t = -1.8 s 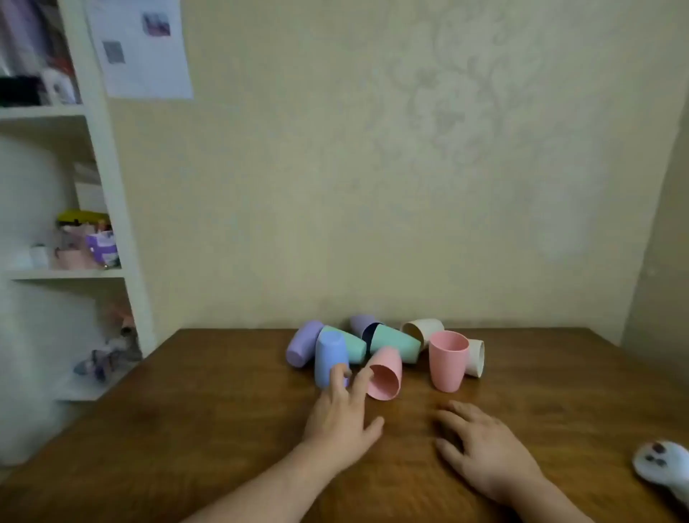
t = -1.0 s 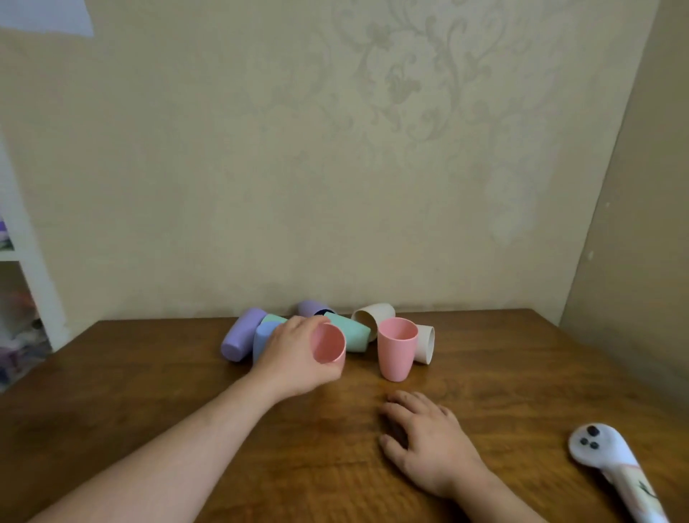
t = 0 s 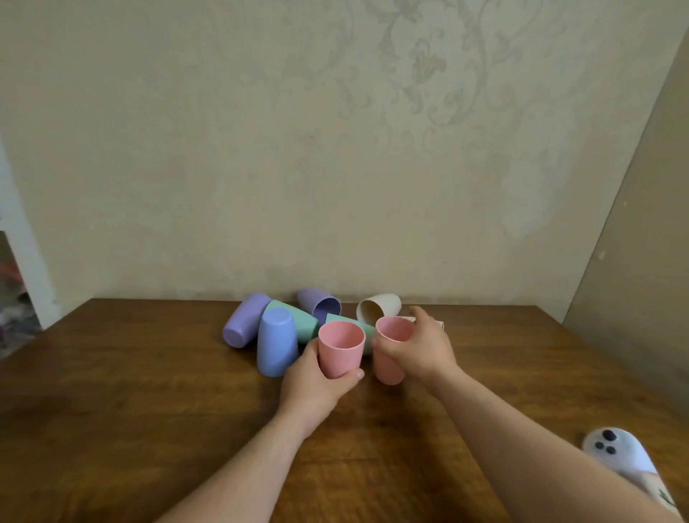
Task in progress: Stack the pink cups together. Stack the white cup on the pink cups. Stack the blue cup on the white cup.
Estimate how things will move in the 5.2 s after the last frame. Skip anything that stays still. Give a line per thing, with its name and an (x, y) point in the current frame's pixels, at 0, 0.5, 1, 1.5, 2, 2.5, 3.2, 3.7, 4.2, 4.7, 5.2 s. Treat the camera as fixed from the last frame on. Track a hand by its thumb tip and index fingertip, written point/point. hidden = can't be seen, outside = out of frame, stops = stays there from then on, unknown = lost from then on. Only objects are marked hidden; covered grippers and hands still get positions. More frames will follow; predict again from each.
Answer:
pink cup: (341, 352) (339, 369) (342, 362) (347, 371) (350, 371) (350, 378) (350, 387) (343, 366) stops
pink cup: (391, 349) (342, 330) (344, 329) (342, 329) (343, 322) (343, 328) (349, 334) (342, 340) stops
white cup: (438, 326) (438, 326) (406, 351) (418, 355) (426, 349) (406, 347) (348, 306) stops
blue cup: (277, 342) (277, 342) (277, 342) (277, 342) (277, 342) (277, 342) (277, 342) (285, 336) (283, 362) (281, 377) (274, 335)
left hand: (364, 372)/(335, 340) (366, 371)/(341, 343) (366, 372)/(327, 321) (368, 348)/(307, 295) (369, 325)/(334, 299) (375, 346)/(340, 313) (372, 349)/(355, 326) (266, 358)/(291, 359) (253, 376)/(281, 345) (292, 401)/(283, 349) (296, 343)/(265, 317)
right hand: (372, 334)/(405, 309) (324, 330)/(356, 271) (406, 379)/(420, 332) (411, 381)/(433, 335) (417, 357)/(451, 327) (390, 340)/(426, 303) (329, 337)/(347, 304) (321, 372)/(350, 325) stops

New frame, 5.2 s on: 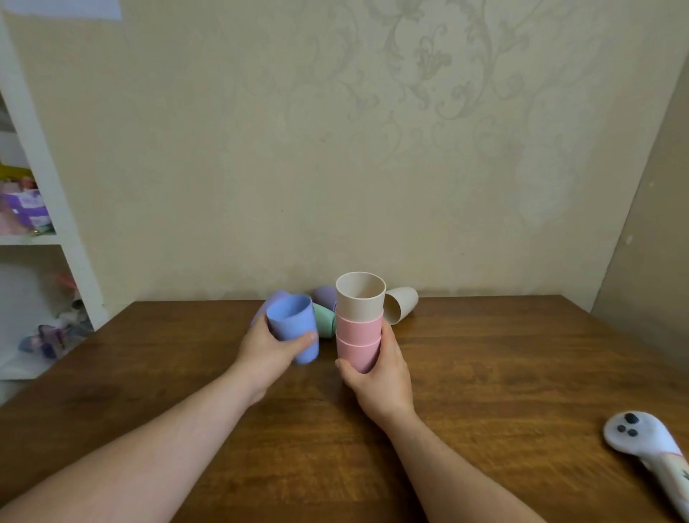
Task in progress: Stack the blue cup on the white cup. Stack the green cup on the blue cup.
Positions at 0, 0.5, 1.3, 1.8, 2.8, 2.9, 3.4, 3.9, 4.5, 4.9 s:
pink cup: (358, 357) (358, 357) (334, 359) (331, 359) (330, 357) (332, 356) (332, 355) (344, 367) (363, 351) (364, 352)
pink cup: (358, 331) (359, 332) (340, 331) (339, 333) (338, 324) (341, 325) (345, 319) (336, 324) (357, 323) (358, 323)
white cup: (360, 300) (367, 310) (328, 299) (328, 299) (347, 304) (349, 304) (343, 299) (337, 294) (367, 294) (367, 294)
blue cup: (294, 326) (363, 266) (327, 267) (328, 267) (334, 265) (334, 264) (322, 276) (340, 273) (366, 268) (368, 269)
green cup: (381, 329) (381, 329) (381, 329) (348, 323) (397, 243) (393, 196) (315, 226) (330, 233) (361, 232) (370, 233)
left hand: (315, 335)/(287, 312) (382, 283)/(365, 260) (353, 309)/(329, 293) (353, 309)/(329, 293) (362, 276)/(329, 252) (363, 279)/(334, 260) (355, 295)/(335, 267) (368, 331)/(342, 296) (290, 334)/(312, 291) (318, 340)/(324, 295)
right hand: (339, 363)/(369, 317) (337, 361)/(367, 319) (377, 353)/(385, 321) (348, 344)/(365, 328) (388, 257)/(430, 222) (385, 203)/(429, 181) (312, 257)/(344, 210) (317, 303)/(344, 255) (348, 307)/(367, 281) (350, 305)/(370, 283)

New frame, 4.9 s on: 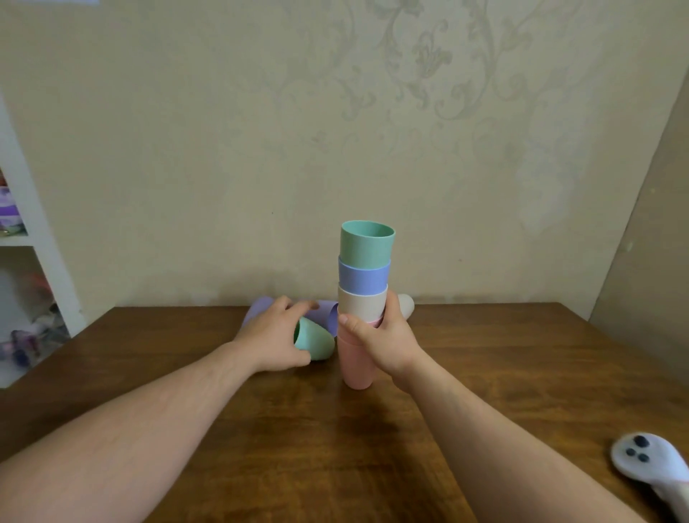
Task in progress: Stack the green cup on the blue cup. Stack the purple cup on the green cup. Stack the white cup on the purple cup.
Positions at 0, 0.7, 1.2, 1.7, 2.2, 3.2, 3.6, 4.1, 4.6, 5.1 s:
pink cup: (357, 368) (357, 368) (357, 367) (357, 368) (354, 371) (317, 367) (318, 368) (317, 369) (323, 368) (336, 346)
pink cup: (351, 336) (352, 336) (351, 337) (352, 337) (361, 332) (318, 334) (319, 334) (317, 334) (334, 337) (346, 319)
white cup: (362, 305) (362, 305) (361, 304) (362, 306) (369, 311) (320, 309) (321, 310) (322, 309) (324, 303) (334, 286)
blue cup: (363, 279) (363, 278) (364, 278) (369, 280) (361, 277) (330, 286) (329, 283) (331, 283) (324, 281) (334, 266)
green cup: (366, 246) (366, 246) (366, 246) (374, 257) (362, 256) (319, 252) (339, 259) (321, 246) (324, 253) (335, 240)
green cup: (313, 339) (313, 329) (327, 149) (367, 213) (366, 217) (310, 216) (321, 212) (316, 212) (310, 220) (335, 209)
purple cup: (324, 316) (324, 316) (324, 316) (324, 316) (324, 316) (357, 339) (366, 343) (385, 120) (295, 166) (333, 176)
left hand: (309, 354)/(316, 304) (324, 341)/(291, 286) (346, 158)/(280, 123) (386, 236)/(343, 187) (395, 289)/(361, 255) (346, 263)/(302, 224) (349, 226)/(318, 202) (355, 233)/(309, 204) (350, 307)/(315, 273) (363, 292)/(329, 262)
right hand: (343, 317)/(365, 293) (342, 315)/(365, 292) (341, 314)/(365, 291) (342, 314)/(365, 289) (340, 327)/(362, 293) (367, 363)/(377, 301) (366, 371)/(393, 311) (375, 140)/(435, 109) (309, 203)/(333, 163) (392, 238)/(396, 195)

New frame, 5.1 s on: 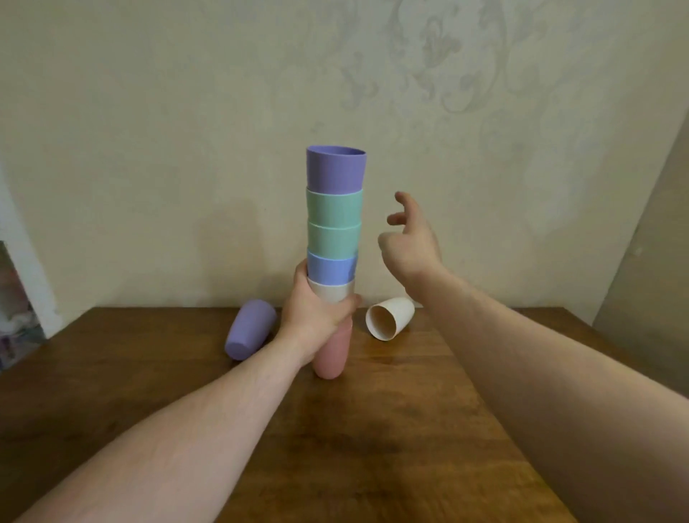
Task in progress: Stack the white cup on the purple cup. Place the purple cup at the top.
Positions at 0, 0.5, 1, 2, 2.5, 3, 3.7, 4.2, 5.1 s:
pink cup: (332, 357) (333, 351) (332, 377) (333, 407) (330, 405) (328, 400) (343, 379) (342, 383) (342, 387)
pink cup: (343, 327) (344, 322) (343, 346) (336, 363) (331, 362) (331, 358) (344, 340) (341, 346) (341, 349)
white cup: (331, 291) (336, 288) (333, 309) (337, 332) (331, 331) (338, 330) (339, 315) (334, 323) (333, 324)
blue cup: (332, 270) (336, 265) (334, 286) (341, 300) (334, 300) (350, 307) (352, 278) (348, 286) (348, 285)
green cup: (333, 240) (338, 237) (335, 256) (352, 268) (340, 270) (337, 261) (354, 251) (350, 259) (349, 258)
green cup: (334, 208) (339, 206) (335, 222) (365, 231) (353, 238) (335, 225) (355, 217) (350, 222) (349, 223)
purple cup: (336, 170) (332, 176) (341, 147) hidden (343, 61) hidden (326, 132) (340, 136) (359, 80)
white cup: (390, 318) (382, 323) (401, 357) (413, 382) outside (343, 109) (358, 130) stops
purple cup: (250, 329) (250, 329) (250, 329) (250, 329) (250, 329) (250, 329) (265, 318) (269, 340) outside
left hand: (363, 298)/(326, 264) (361, 295)/(325, 259) (362, 322)/(329, 278) (386, 182)/(333, 158) (374, 189)/(335, 159) (370, 278)/(331, 241) (286, 327)/(287, 304) (267, 370)/(269, 302) outside
right hand: (395, 241)/(400, 193) (397, 338)/(376, 304) (388, 369)/(410, 332) (391, 376)/(418, 349) (349, 16)/(403, 11) (311, 161)/(340, 148) (327, 293)/(353, 256) (323, 297)/(351, 264) (319, 301)/(348, 266)

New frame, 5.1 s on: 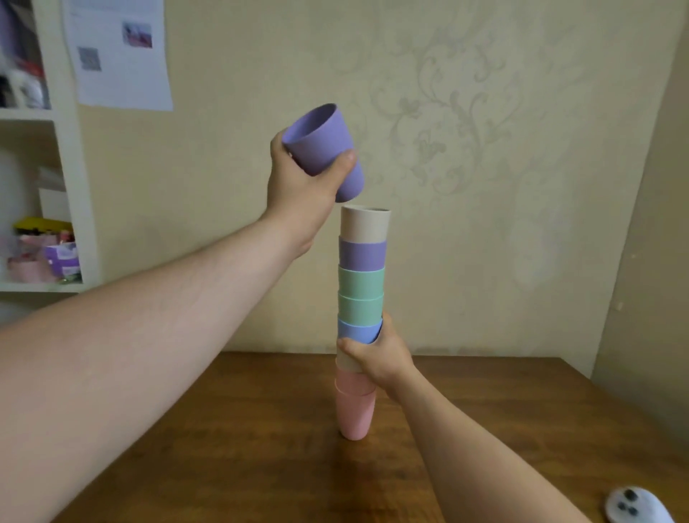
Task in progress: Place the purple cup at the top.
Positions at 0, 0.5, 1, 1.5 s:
white cup: (365, 225) (377, 233) (370, 227) (359, 223)
purple cup: (324, 152) (368, 194) (366, 195) (359, 194)
left hand: (346, 157)/(302, 136) (392, 203)/(352, 164) (387, 214)/(333, 169) (367, 392)/(351, 357)
right hand: (338, 343)/(360, 317) (339, 344)/(361, 318) (339, 343)/(361, 315) (343, 422)/(359, 377)

